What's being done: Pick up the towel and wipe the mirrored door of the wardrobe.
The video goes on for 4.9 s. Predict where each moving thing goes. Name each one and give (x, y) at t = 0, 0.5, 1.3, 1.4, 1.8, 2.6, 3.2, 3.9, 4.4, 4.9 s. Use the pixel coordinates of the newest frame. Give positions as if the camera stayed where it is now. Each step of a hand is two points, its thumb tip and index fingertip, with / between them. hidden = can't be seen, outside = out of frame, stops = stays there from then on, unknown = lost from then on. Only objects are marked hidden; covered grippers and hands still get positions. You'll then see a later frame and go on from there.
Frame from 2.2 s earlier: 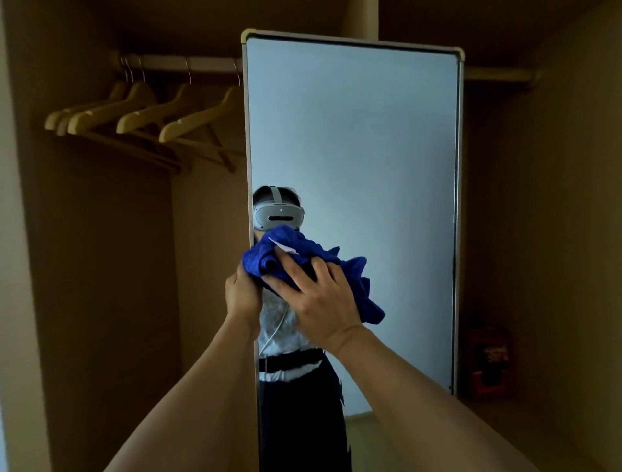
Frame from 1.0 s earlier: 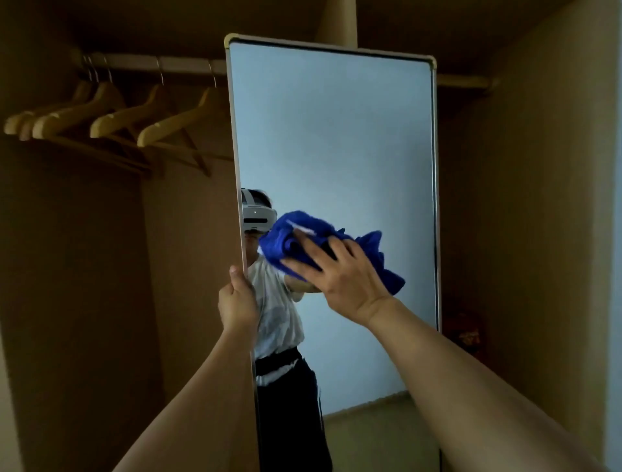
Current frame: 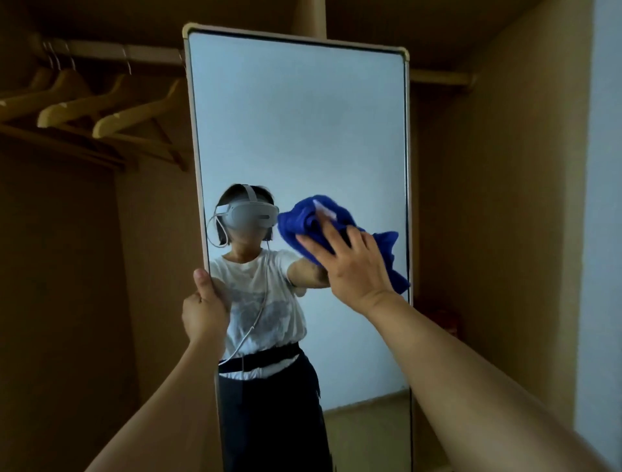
blue towel: (338, 237) (367, 257) (387, 246) (377, 260) (335, 256) (298, 328) (273, 330) (291, 379) (322, 303) (339, 344)
left hand: (193, 268)/(220, 298) (192, 271)/(218, 300) (193, 270)/(220, 299) (194, 270)/(219, 299) (197, 297)/(222, 320) (205, 313)/(219, 325) (199, 329)/(213, 332) (199, 323)/(223, 332) (197, 316)/(220, 336) (192, 317)/(213, 335)
right hand: (335, 257)/(305, 229) (355, 284)/(346, 241) (372, 272)/(375, 226) (365, 287)/(360, 243) (328, 279)/(305, 247) (292, 346)/(257, 342) (262, 346)/(230, 341) (280, 410)/(251, 413) (322, 317)/(286, 311) (338, 358)/(304, 357)

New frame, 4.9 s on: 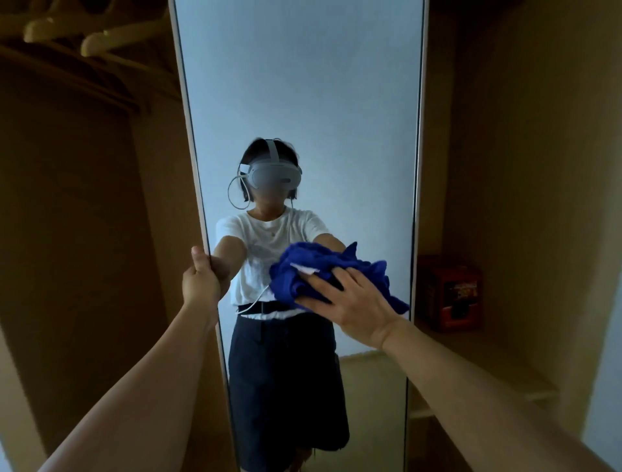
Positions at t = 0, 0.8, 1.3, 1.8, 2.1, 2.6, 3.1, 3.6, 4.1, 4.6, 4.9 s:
blue towel: (333, 277) (395, 269) (354, 255) (289, 305) (284, 328) (268, 325) (282, 383) (282, 442) outside outside outside
left hand: (192, 246)/(214, 265) (192, 245)/(214, 266) (197, 264)/(221, 282) (203, 273)/(225, 286) (204, 278)/(228, 292) (217, 329)/(228, 333) (223, 370)/(239, 383) (225, 416)/(242, 428) (227, 417)/(240, 435) (228, 430)/(244, 445) (227, 433)/(244, 447)
right hand: (330, 290)/(298, 288) (379, 301)/(383, 253) (343, 283)/(334, 240) (286, 328)/(254, 310) (275, 350)/(248, 341) (258, 341)/(232, 331) (267, 397)/(245, 391) (275, 458)/(247, 440) outside outside outside

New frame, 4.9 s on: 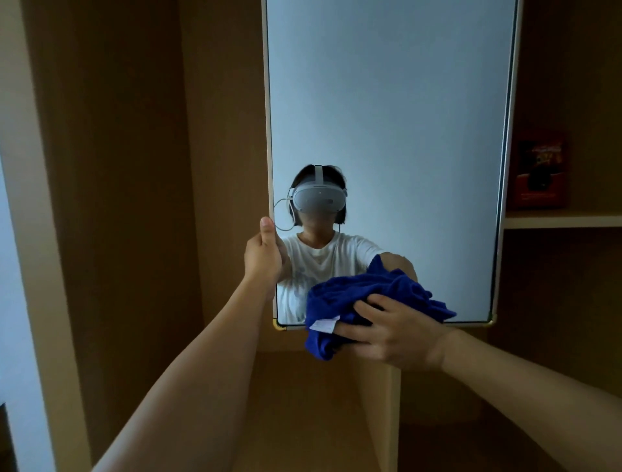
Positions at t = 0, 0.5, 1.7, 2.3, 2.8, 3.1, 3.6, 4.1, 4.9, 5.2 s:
blue towel: (372, 305) (369, 244) (429, 84) (357, 262) (404, 303) (458, 272) (433, 262) (476, 215) (488, 122) (462, 98)
right hand: (360, 330)/(338, 335) (365, 257)/(326, 254) (416, 96)/(408, 33) (352, 282)/(316, 267) (396, 322)/(365, 307) (449, 298)/(439, 256) (421, 288)/(414, 242) (445, 239)/(462, 186) (473, 117)/(507, 55) (445, 89)/(461, 28)

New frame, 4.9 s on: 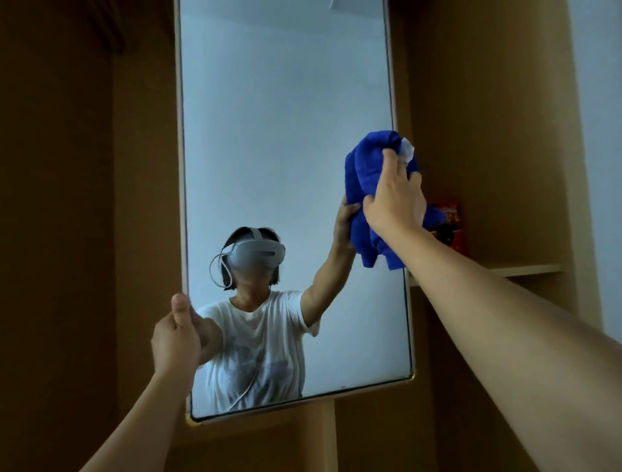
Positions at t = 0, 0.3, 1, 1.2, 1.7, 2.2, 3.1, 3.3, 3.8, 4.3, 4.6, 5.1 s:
blue towel: (384, 197) (360, 178) (266, 325) (299, 349) (266, 405) (302, 393) (328, 344) (270, 353) (259, 345) (337, 244) (388, 252) (369, 294)
right hand: (371, 193)/(389, 147) (345, 170)/(350, 126) (260, 352)/(225, 327) (291, 381)/(264, 352) (254, 441)/(223, 428) (291, 431)/(266, 399) (305, 381)/(315, 326) (254, 390)/(243, 339) (253, 364)/(217, 347) (322, 253)/(327, 204) (369, 248)/(390, 207) (347, 292)/(370, 250)

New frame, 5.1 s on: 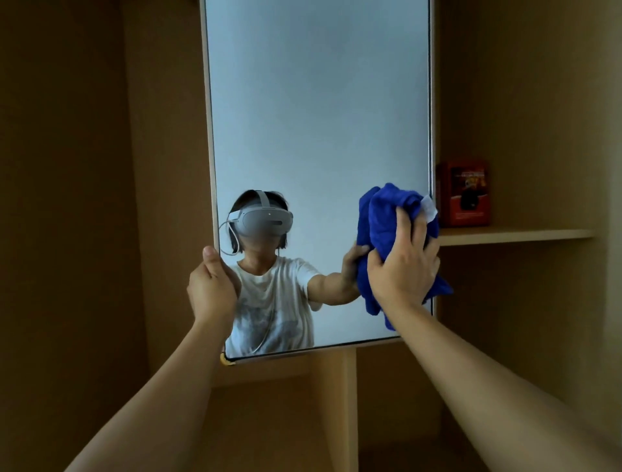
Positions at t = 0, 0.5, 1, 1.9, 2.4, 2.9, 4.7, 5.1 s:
blue towel: (397, 251) (323, 185) (278, 106) (313, 54) outside (337, 107) outside outside
left hand: (202, 246)/(226, 270) (205, 227)/(224, 242) (200, 95)/(226, 112) (187, 26)/(202, 67) (182, 22)/(201, 65) (180, 23)/(192, 68) outside/(200, 39) outside
right hand: (374, 249)/(401, 207) (306, 215)/(300, 163) (268, 121)/(242, 100) (303, 67)/(278, 55) outside (328, 117)/(301, 113) outside outside

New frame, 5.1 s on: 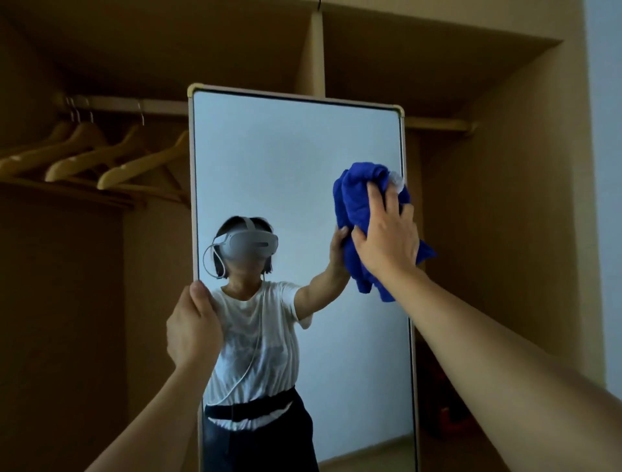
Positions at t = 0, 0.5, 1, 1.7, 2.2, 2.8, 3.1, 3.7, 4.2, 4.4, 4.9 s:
blue towel: (375, 227) (369, 195) (372, 158) (238, 141) (240, 207) (256, 312) (287, 210) (301, 254) (306, 181) (279, 240) (308, 235)
left hand: (191, 281)/(211, 304) (191, 286)/(206, 302) (191, 288)/(208, 303) (191, 286)/(211, 306) (189, 285)/(210, 310) (194, 331)/(211, 336) (186, 330)/(207, 343) (184, 332)/(206, 347) (184, 333)/(207, 347) (184, 332)/(207, 349) (183, 333)/(201, 347)
right hand: (355, 223)/(372, 179) (352, 190)/(362, 146) (357, 139)/(378, 105) (214, 146)/(202, 95) (226, 235)/(200, 192) (247, 333)/(212, 316) (283, 230)/(256, 195) (301, 270)/(269, 250) (288, 200)/(280, 151) (277, 267)/(247, 234) (309, 259)/(281, 227)

